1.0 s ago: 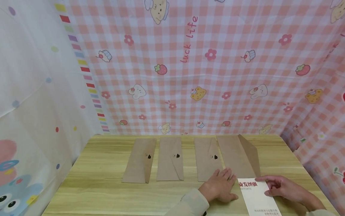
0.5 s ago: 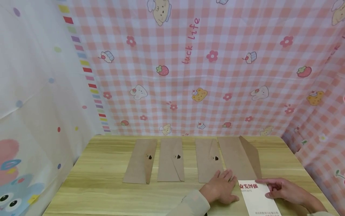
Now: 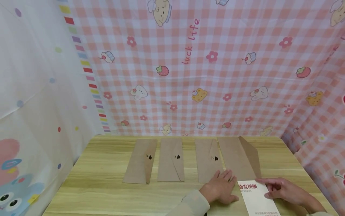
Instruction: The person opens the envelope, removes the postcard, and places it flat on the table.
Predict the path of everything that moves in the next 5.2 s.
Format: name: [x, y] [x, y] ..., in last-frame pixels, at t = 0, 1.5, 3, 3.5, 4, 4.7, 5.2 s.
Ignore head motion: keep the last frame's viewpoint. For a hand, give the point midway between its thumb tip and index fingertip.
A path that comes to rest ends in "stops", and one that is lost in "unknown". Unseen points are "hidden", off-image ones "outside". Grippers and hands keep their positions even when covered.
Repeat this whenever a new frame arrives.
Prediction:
right hand: [255, 184] [255, 182] [236, 165] [228, 160] [220, 158] [210, 156] [202, 155]

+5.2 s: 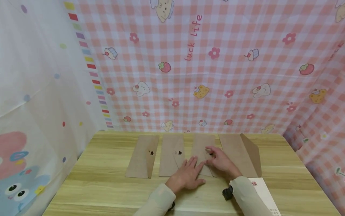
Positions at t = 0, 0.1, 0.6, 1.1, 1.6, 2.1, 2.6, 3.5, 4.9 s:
right hand: [203, 152] [202, 152] [203, 152] [203, 153] [203, 154] [204, 152] [204, 151] [206, 152] [218, 150]

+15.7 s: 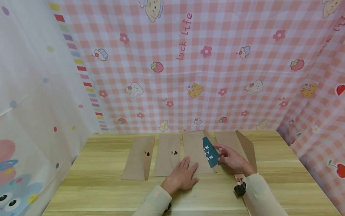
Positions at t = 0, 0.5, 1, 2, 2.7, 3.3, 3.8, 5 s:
teal postcard with white Chinese text: [211, 152] [212, 152] [214, 153] [217, 152] [218, 153] [222, 152] [226, 153] [228, 165]
right hand: [213, 150] [214, 150] [215, 150] [220, 149] [220, 147] [222, 143] [226, 143] [226, 151]

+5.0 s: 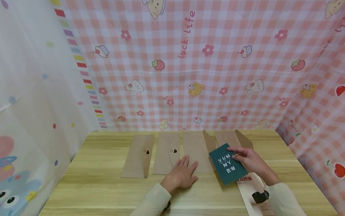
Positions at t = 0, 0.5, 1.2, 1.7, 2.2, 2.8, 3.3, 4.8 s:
teal postcard with white Chinese text: [228, 164] [228, 172] [227, 182] [224, 188] [223, 193] stops
right hand: [226, 150] [225, 156] [224, 163] [222, 170] [222, 174] stops

